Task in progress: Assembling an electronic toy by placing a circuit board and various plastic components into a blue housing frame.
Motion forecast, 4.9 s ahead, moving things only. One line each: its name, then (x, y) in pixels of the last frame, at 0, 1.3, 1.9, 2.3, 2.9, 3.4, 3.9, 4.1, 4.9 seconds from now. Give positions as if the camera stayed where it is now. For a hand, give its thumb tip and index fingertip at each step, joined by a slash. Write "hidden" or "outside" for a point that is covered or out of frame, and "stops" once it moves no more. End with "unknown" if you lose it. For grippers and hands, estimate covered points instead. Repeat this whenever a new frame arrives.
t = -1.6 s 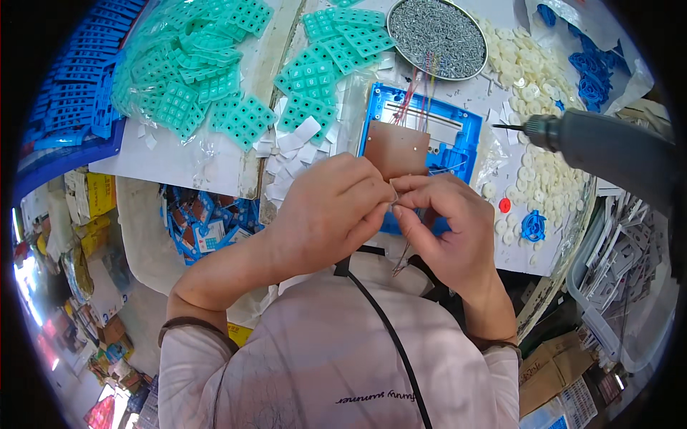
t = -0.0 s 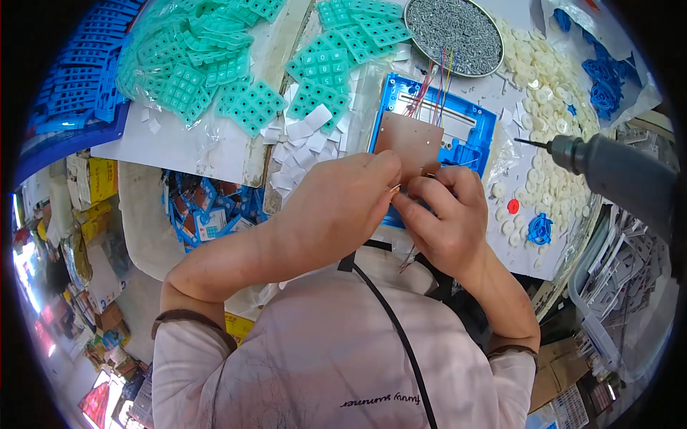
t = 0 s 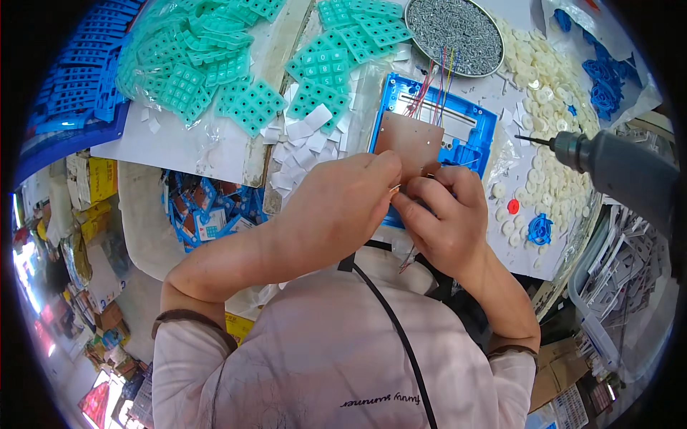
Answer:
small switch board on red wires: hidden (300, 201) (392, 139) (445, 221) (449, 237) (447, 236) (445, 235) (447, 236) hidden
left hand: (387, 193)/(387, 182) (333, 197)/(322, 198) (387, 164)/(385, 156) (421, 222)/(424, 216) (422, 237)/(432, 228) (401, 237)/(417, 229) (399, 240)/(422, 235) (401, 241)/(438, 236) (401, 227)/(436, 217)
right hand: (407, 215)/(400, 195) (408, 240)/(389, 194) (411, 244)/(394, 203) (469, 245)/(470, 219) (451, 245)/(457, 234) (450, 251)/(450, 242) (442, 242)/(448, 234) (444, 241)/(449, 233) (460, 178)/(467, 174)

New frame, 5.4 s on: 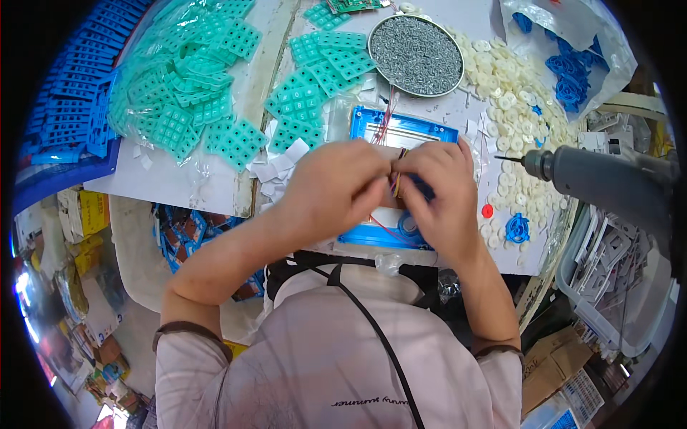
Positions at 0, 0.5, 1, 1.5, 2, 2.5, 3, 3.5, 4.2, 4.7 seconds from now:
thin yellow and blue wires: (397, 180) (398, 161) (406, 153) (412, 134) hidden hidden hidden hidden hidden hidden
left hand: (377, 183)/(381, 162) (402, 124)/(406, 113) (402, 133)/(406, 127) (400, 134)/(404, 127) (407, 141)/(405, 136) (407, 163)/(405, 159) (392, 180)/(401, 171) (411, 163)/(417, 153) (408, 153)/(406, 148) (407, 165)/(411, 155)
right hand: (401, 174)/(402, 169) (414, 199)/(410, 173) (432, 146)/(437, 143) (431, 141)/(437, 138) (422, 199)/(421, 193) (421, 197)/(421, 185) (425, 197)/(431, 186) (433, 189)/(432, 171) (442, 176)/(440, 170) (444, 164)/(442, 158)

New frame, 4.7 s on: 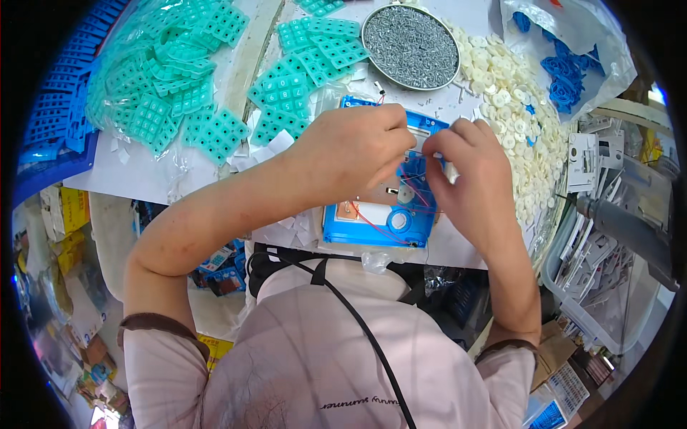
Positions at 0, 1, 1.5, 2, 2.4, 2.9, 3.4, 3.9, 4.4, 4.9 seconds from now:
left hand: (396, 160)/(401, 149) (392, 173)/(393, 164) (387, 168)/(402, 153) (385, 168)/(398, 154) (386, 169)/(394, 158) (385, 169)/(397, 158) (381, 175)/(395, 161) (382, 164)/(400, 151) (383, 158)/(401, 143) (380, 156)/(397, 145)
right hand: (435, 160)/(434, 153) (426, 175)/(429, 172) (427, 165)/(429, 158) (414, 167)/(419, 161) (419, 165)/(420, 157) (424, 183)/(419, 171) (420, 194)/(411, 171) (416, 191)/(412, 166) (411, 195)/(404, 158) (409, 199)/(403, 161)

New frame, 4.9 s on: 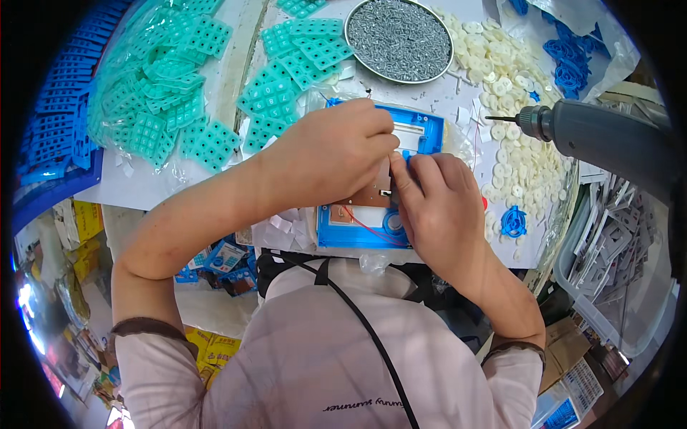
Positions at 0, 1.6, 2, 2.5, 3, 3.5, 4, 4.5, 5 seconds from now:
black oblong plastic module: hidden hidden outside outside (443, 149) (385, 175) (381, 178) (403, 191) (372, 194)
tiny black switch on red wires: (368, 90) hidden hidden hidden (359, 145) (354, 133) (380, 154) hidden hidden
left hand: (374, 156)/(390, 144) (376, 161)/(377, 146) (374, 176)/(383, 162) (378, 191)/(388, 178) (348, 155)/(354, 143) (343, 146)/(344, 135) (360, 157)/(364, 146) (341, 185)/(349, 163) (344, 197)/(341, 182)
right hand: (407, 198)/(399, 160) (437, 185)/(434, 103) unknown

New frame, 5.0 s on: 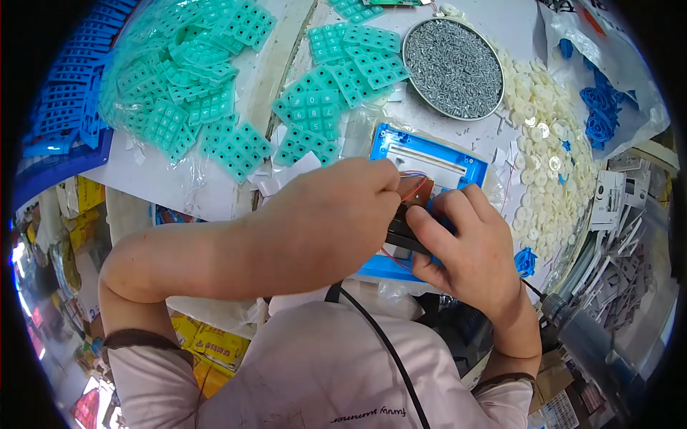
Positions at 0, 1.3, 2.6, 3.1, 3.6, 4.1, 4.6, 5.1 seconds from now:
left hand: (380, 230)/(379, 213) (388, 206)/(387, 194) (388, 204)/(384, 197) (397, 210)/(397, 196) (403, 205)/(395, 193) (387, 204)/(377, 195) (382, 209)/(372, 201) (399, 180)/(394, 173)
right hand: (425, 247)/(412, 215) (426, 247)/(416, 213) (424, 253)/(411, 220) (422, 248)/(424, 207) (415, 247)/(422, 201) (421, 250)/(410, 216) (426, 249)/(409, 217) (423, 248)/(416, 206)

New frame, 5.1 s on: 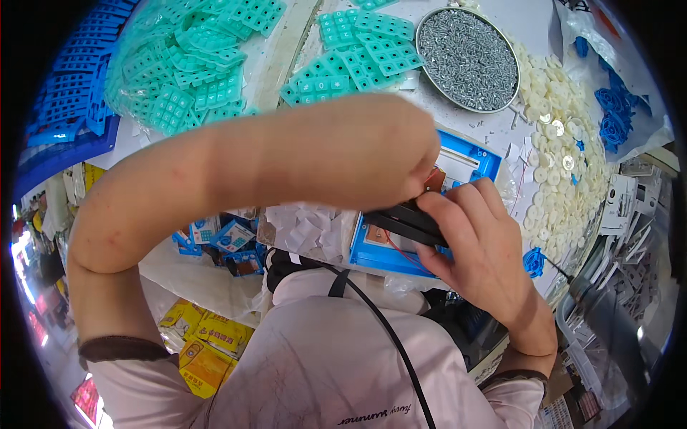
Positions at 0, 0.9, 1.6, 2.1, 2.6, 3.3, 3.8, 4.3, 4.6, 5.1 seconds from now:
grey electric screwdriver: (612, 327) (644, 246) (577, 359) (552, 341) (484, 348) hidden hidden hidden hidden hidden
black oblong plastic module: (405, 222) (400, 212) (427, 221) (407, 212) (398, 214) (418, 212) (449, 161) (455, 156) (448, 157) (446, 160)
left hand: (405, 171)/(400, 163) (483, 136)/(485, 125) (400, 226)/(416, 213) (380, 237)/(386, 199) (387, 232)/(388, 196) (398, 232)/(405, 191) (391, 190)/(387, 130) (396, 184)/(417, 141) (392, 185)/(422, 145) (438, 109)/(437, 88)

